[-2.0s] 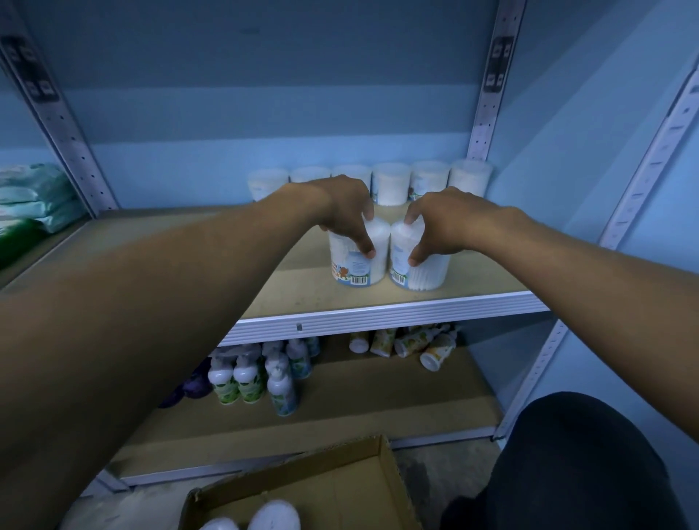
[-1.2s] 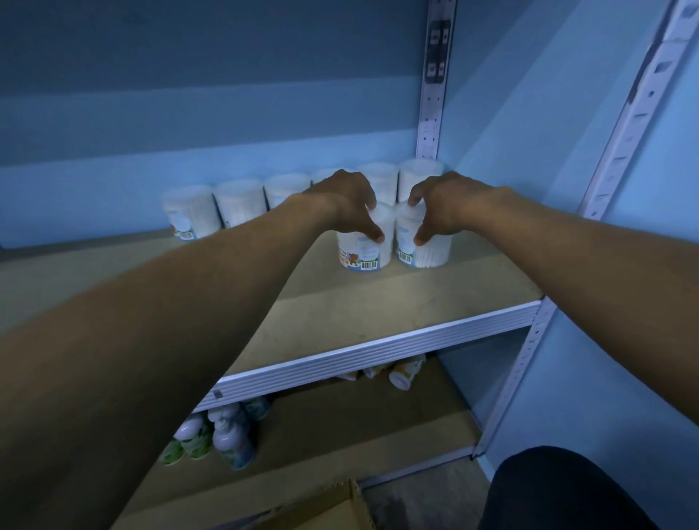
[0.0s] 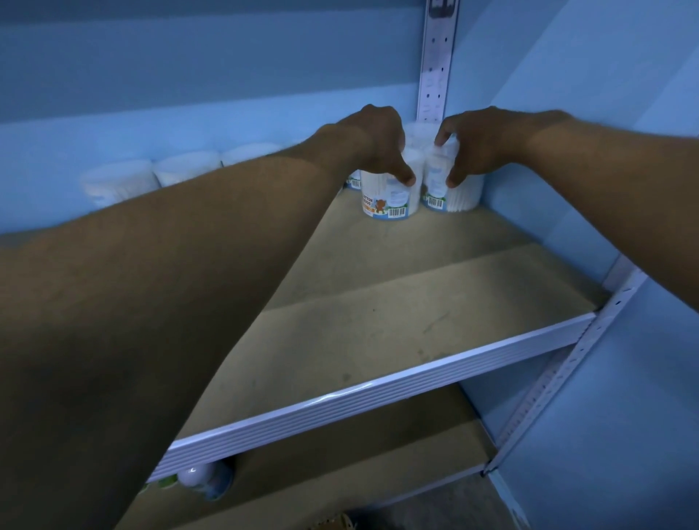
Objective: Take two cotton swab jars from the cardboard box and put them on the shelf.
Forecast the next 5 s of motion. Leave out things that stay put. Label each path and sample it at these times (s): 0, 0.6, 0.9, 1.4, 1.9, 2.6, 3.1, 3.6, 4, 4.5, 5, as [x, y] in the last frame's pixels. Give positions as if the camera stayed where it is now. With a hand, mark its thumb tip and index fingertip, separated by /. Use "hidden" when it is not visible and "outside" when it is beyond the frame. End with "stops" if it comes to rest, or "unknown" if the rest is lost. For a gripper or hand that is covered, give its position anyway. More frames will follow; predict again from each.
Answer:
white cotton swab jar: [391, 187] [391, 183] [393, 180] [393, 170] stops
white cotton swab jar: [452, 181] [452, 180] [449, 177] [452, 165] stops
left hand: [418, 179]/[393, 153] [416, 174]/[398, 143] [403, 181]/[391, 133] [351, 250]/[337, 186] outside/[163, 422] outside outside outside outside outside outside
right hand: [445, 189]/[440, 145] [443, 191]/[439, 143] [437, 201]/[439, 133] [408, 251]/[408, 164] [273, 491]/[268, 351] outside outside outside outside outside outside

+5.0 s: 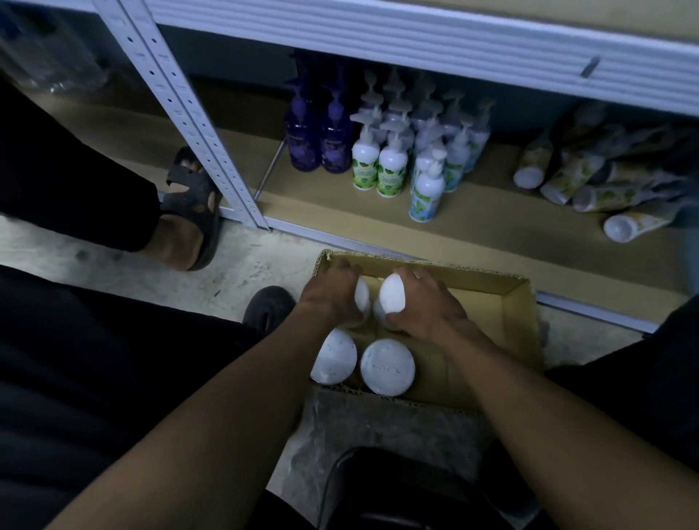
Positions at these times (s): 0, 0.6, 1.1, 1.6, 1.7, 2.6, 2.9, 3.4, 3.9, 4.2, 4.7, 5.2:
white cotton swab jar: [353, 299] [376, 265] [465, 203] outside outside outside outside outside outside outside outside outside
white cotton swab jar: [395, 299] [436, 266] [586, 244] outside outside outside outside outside outside outside outside outside
left hand: [364, 317]/[359, 270] [394, 279]/[387, 213] [515, 220]/[510, 128] outside unknown
right hand: [383, 316]/[396, 272] [425, 286]/[434, 227] [560, 255]/[573, 181] unknown

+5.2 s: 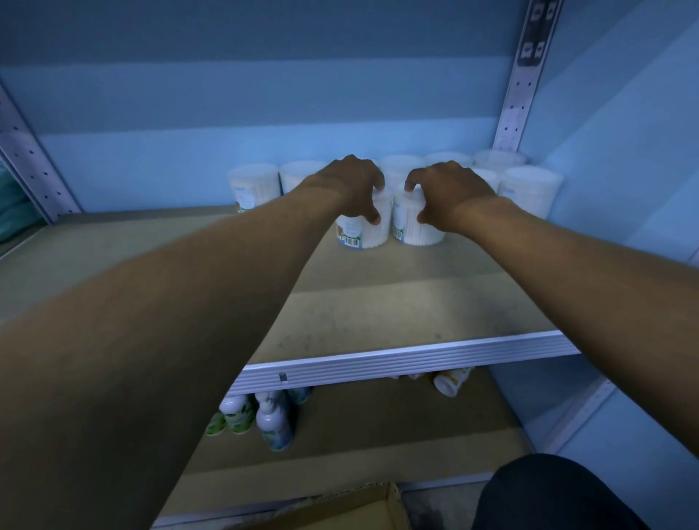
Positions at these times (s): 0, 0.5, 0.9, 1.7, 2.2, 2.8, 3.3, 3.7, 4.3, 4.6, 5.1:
white cotton swab jar: [364, 220] [365, 210] [366, 206] [361, 199] stops
white cotton swab jar: [418, 216] [415, 207] [414, 202] [419, 194] stops
left hand: [381, 219]/[379, 184] [384, 207]/[379, 175] [386, 210]/[377, 173] [297, 306]/[289, 240] [216, 497]/[219, 397] outside/[191, 511] outside outside outside outside outside
right hand: [426, 208]/[408, 183] [423, 198]/[408, 175] [414, 209]/[408, 168] [357, 300]/[355, 239] [293, 454]/[291, 372] outside/[272, 487] outside outside outside outside outside

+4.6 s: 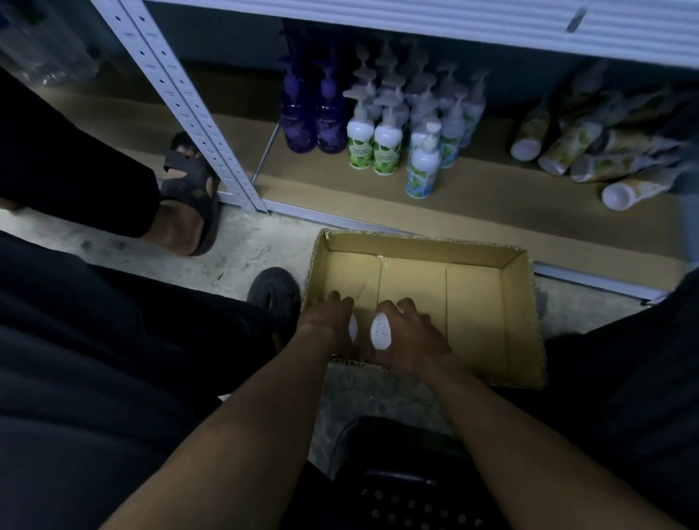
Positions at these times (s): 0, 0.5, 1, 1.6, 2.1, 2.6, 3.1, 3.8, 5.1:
white cotton swab jar: [344, 329] [355, 305] [387, 238] hidden hidden outside outside outside outside
white cotton swab jar: [390, 331] [409, 303] [483, 244] hidden hidden outside outside outside outside
left hand: [352, 350]/[347, 305] [364, 327]/[363, 271] [398, 255]/[401, 174] outside outside outside outside outside outside
right hand: [373, 354]/[380, 315] [393, 310]/[406, 264] [452, 234]/[465, 174] outside outside outside outside outside outside

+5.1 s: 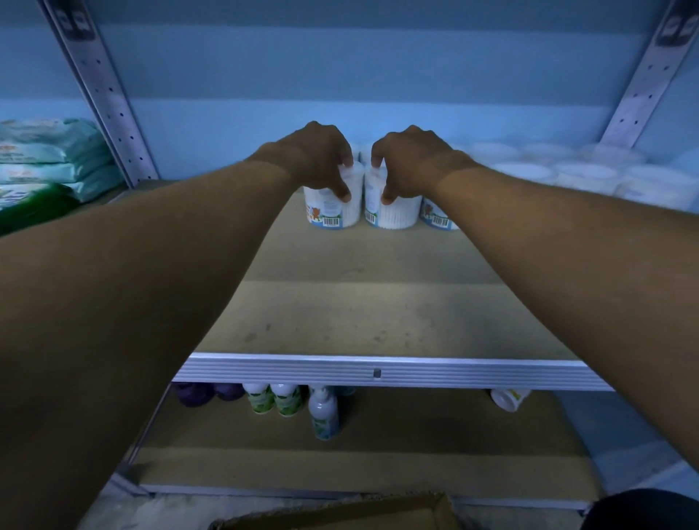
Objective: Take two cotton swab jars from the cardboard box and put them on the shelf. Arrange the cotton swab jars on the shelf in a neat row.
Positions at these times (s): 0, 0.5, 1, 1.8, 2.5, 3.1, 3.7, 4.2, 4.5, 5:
white cotton swab jar: [587, 180] [587, 180] [587, 180] [587, 180] [587, 197] [576, 198] [580, 202] [608, 226] [625, 247] [651, 277]
white cotton swab jar: [657, 189] [657, 189] [657, 189] [657, 189] [655, 202] [648, 204] [657, 209] outside outside outside
white cotton swab jar: [333, 196] [392, 187] stops
white cotton swab jar: [392, 196] [471, 183] stops
left hand: [351, 197]/[348, 161] [360, 201]/[351, 158] [431, 196]/[430, 152] [603, 226]/[596, 175] [616, 208]/[618, 157] [602, 200]/[601, 162] [610, 204]/[609, 167] [650, 229]/[647, 183] [674, 255]/[659, 206] outside/[682, 237]
right hand: [383, 202]/[379, 163] [393, 190]/[399, 139] [485, 192]/[492, 147] [650, 224]/[659, 170] [644, 218]/[640, 161] [633, 218]/[627, 165] [645, 222]/[633, 168] [685, 252]/[667, 189] outside/[694, 206] outside

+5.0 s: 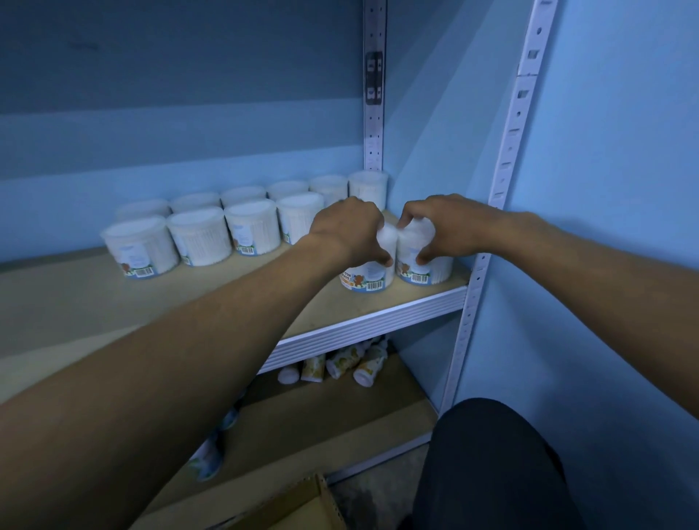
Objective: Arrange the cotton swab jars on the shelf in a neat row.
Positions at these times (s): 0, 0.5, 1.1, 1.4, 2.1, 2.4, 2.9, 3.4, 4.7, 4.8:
left hand: [391, 259]/[374, 230] [413, 272]/[382, 240] [398, 261]/[374, 231] [401, 261]/[364, 235] [399, 256]/[366, 235] [407, 251]/[367, 219] [405, 258]/[377, 230] [413, 256]/[380, 226] [397, 234]/[367, 222] [374, 223]/[351, 225]
right hand: [417, 264]/[402, 226] [435, 271]/[409, 233] [406, 252]/[404, 224] [419, 256]/[400, 226] [416, 251]/[401, 224] [435, 256]/[399, 224] [418, 251]/[398, 225] [417, 250]/[397, 222] [406, 231]/[391, 215] [397, 224]/[384, 210]

